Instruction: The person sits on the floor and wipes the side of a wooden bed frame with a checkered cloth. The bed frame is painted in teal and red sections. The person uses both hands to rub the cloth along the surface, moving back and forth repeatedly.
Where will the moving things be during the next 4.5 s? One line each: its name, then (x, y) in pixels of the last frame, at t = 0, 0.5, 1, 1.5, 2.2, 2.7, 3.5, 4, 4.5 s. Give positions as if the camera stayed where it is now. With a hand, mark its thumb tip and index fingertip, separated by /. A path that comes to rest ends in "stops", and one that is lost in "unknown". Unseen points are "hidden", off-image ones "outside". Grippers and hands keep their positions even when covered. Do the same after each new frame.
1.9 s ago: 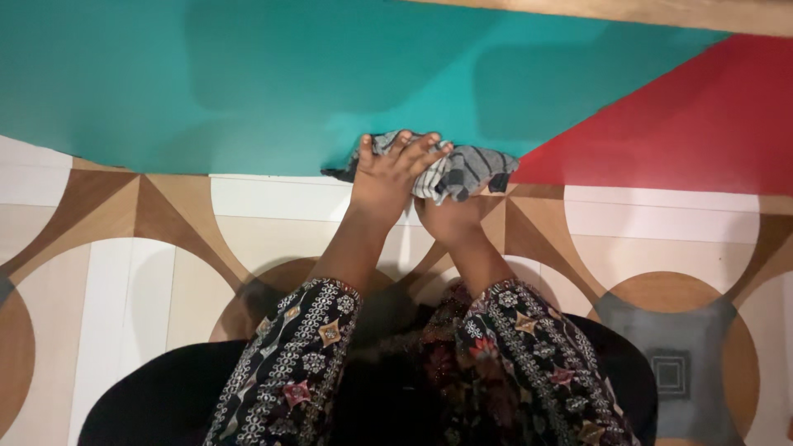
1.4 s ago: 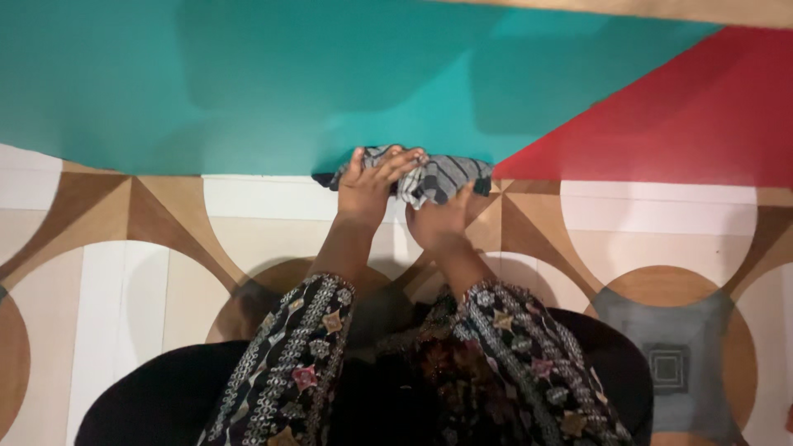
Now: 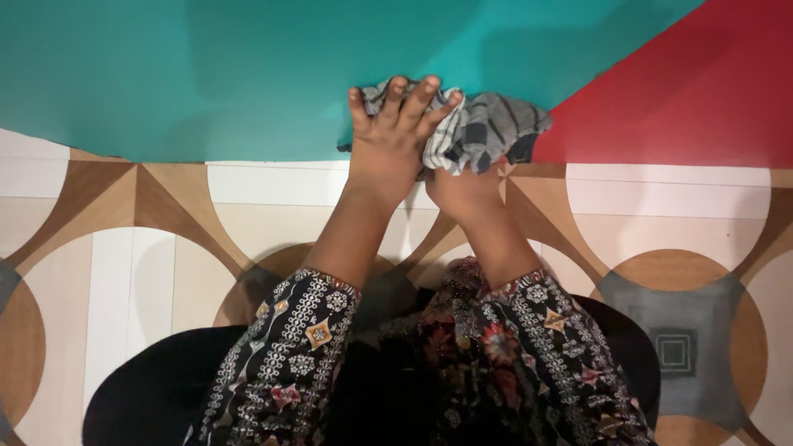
grey checkered cloth: (461, 128) (437, 150) (431, 150) (488, 71) (446, 120) (433, 132) (435, 109) (448, 110) (460, 111)
left hand: (421, 124)/(455, 95) (396, 157)/(431, 125) (398, 162)/(424, 129) (399, 70)/(448, 13) (427, 139)/(435, 84) (410, 157)/(429, 108) (403, 130)/(397, 82) unknown
right hand: (438, 160)/(447, 105) (420, 178)/(423, 136) (415, 191)/(423, 162) (456, 105)/(481, 42) (428, 150)/(428, 102) (411, 171)/(416, 123) (426, 153)/(448, 105) unknown

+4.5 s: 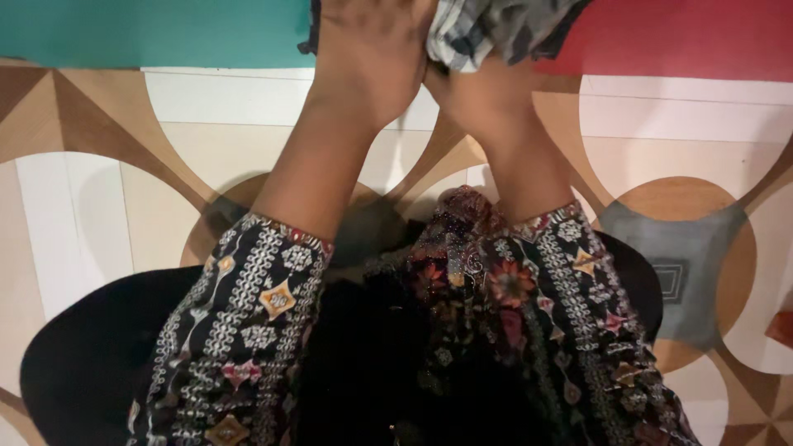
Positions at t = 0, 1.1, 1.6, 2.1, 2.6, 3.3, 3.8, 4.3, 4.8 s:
grey checkered cloth: (471, 27) (424, 64) (470, 10) outside outside outside outside outside outside
right hand: (427, 62)/(437, 23) (394, 121)/(414, 50) outside (484, 15)/outside outside outside outside outside outside

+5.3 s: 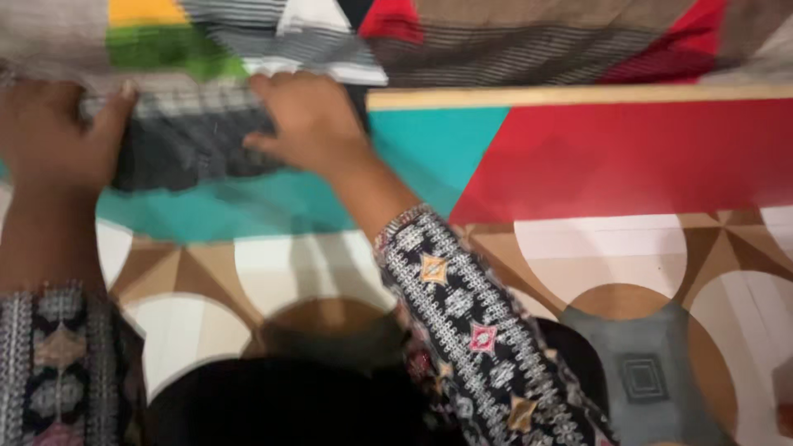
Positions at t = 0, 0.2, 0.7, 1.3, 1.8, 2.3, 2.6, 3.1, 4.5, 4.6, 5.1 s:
grey checkered cloth: (186, 139) (213, 142) (458, 155) (139, 152) (54, 135) (350, 159) (521, 123) (530, 135) (225, 224) (223, 217) (152, 103)
left hand: (117, 120)/(88, 122) (147, 117)/(112, 106) (434, 138)/(384, 126) (99, 137)/(37, 103) (49, 129)/outside (327, 149)/(269, 118) (508, 119)/(455, 102) (519, 134)/(490, 103) (227, 194)/(185, 177) (239, 198)/(208, 179) (207, 156)/(185, 129)
right hand: (247, 146)/(258, 96) (264, 132)/(289, 82) (526, 116)/(552, 110) (219, 165)/(233, 114) (102, 162)/(98, 108) (392, 170)/(416, 124) (569, 140)/(607, 97) (570, 137)/(615, 88) (268, 247)/(247, 229) (264, 239)/(245, 221) (217, 121)/(170, 89)

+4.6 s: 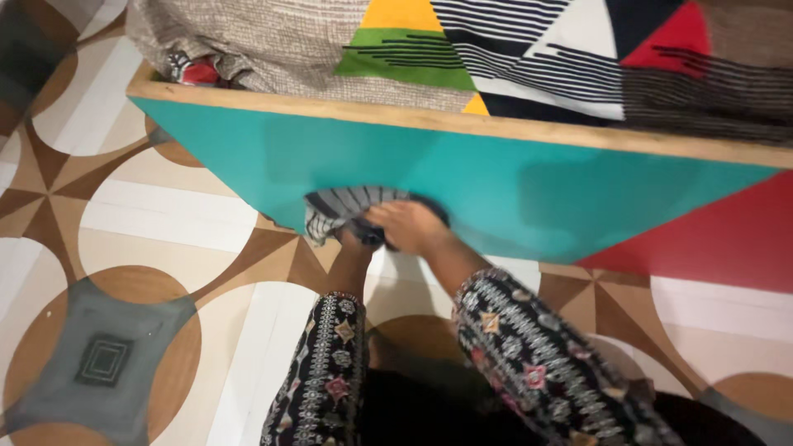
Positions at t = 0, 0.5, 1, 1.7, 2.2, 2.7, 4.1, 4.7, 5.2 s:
grey checkered cloth: (359, 208) (340, 99) (398, 222) (465, 188) (528, 177) (481, 251) (499, 252) (585, 166) (558, 208)
left hand: (381, 193)/(355, 171) (371, 153)/(355, 124) (403, 260)/(399, 261) (451, 208)/(411, 188) (491, 193)/(465, 148) (451, 253)/(449, 236) (469, 276)/(455, 279) (528, 185)/(518, 146) (507, 233)/(504, 222)
right hand: (389, 233)/(374, 213) (398, 123)/(366, 88) (422, 233)/(410, 220) (493, 215)/(535, 181) (564, 188)/(608, 143) (504, 263)/(505, 251) (505, 285)/(514, 273) (576, 196)/(622, 142) (534, 229)/(546, 200)

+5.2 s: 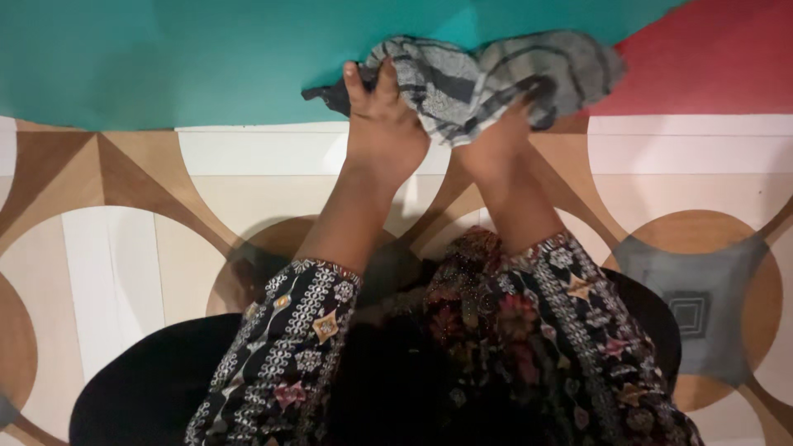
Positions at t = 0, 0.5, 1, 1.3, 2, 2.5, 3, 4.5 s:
grey checkered cloth: (468, 87) (416, 121) (499, 57) (479, 86) (421, 112) (408, 110) (458, 87) (437, 113)
left hand: (411, 124)/(407, 110) (374, 151)/(385, 116) unknown
right hand: (443, 116)/(455, 77) (423, 161)/(432, 117) (498, 72)/(542, 9) (481, 89)/(497, 45) (423, 157)/(443, 137) (425, 154)/(432, 116) (490, 89)/(518, 48) (449, 114)/(461, 85)

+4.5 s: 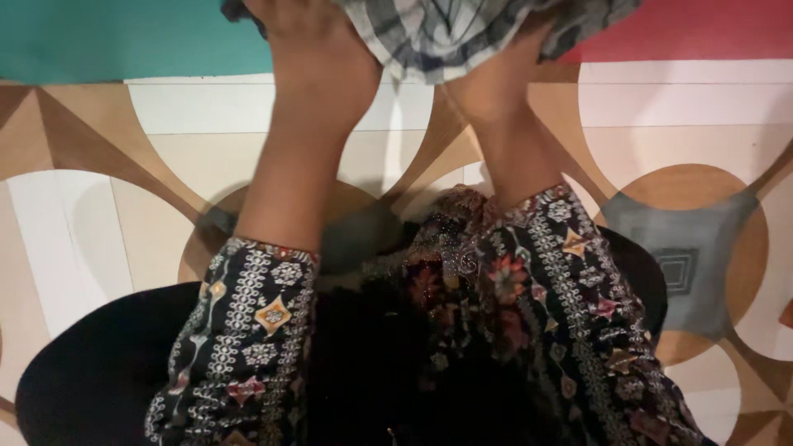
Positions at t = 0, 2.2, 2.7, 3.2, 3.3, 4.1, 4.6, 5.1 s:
grey checkered cloth: (440, 35) (391, 47) (407, 50) (422, 53) (412, 45) (394, 58) (420, 49) (456, 36)
right hand: (454, 37)/outside (424, 92)/(423, 45) unknown

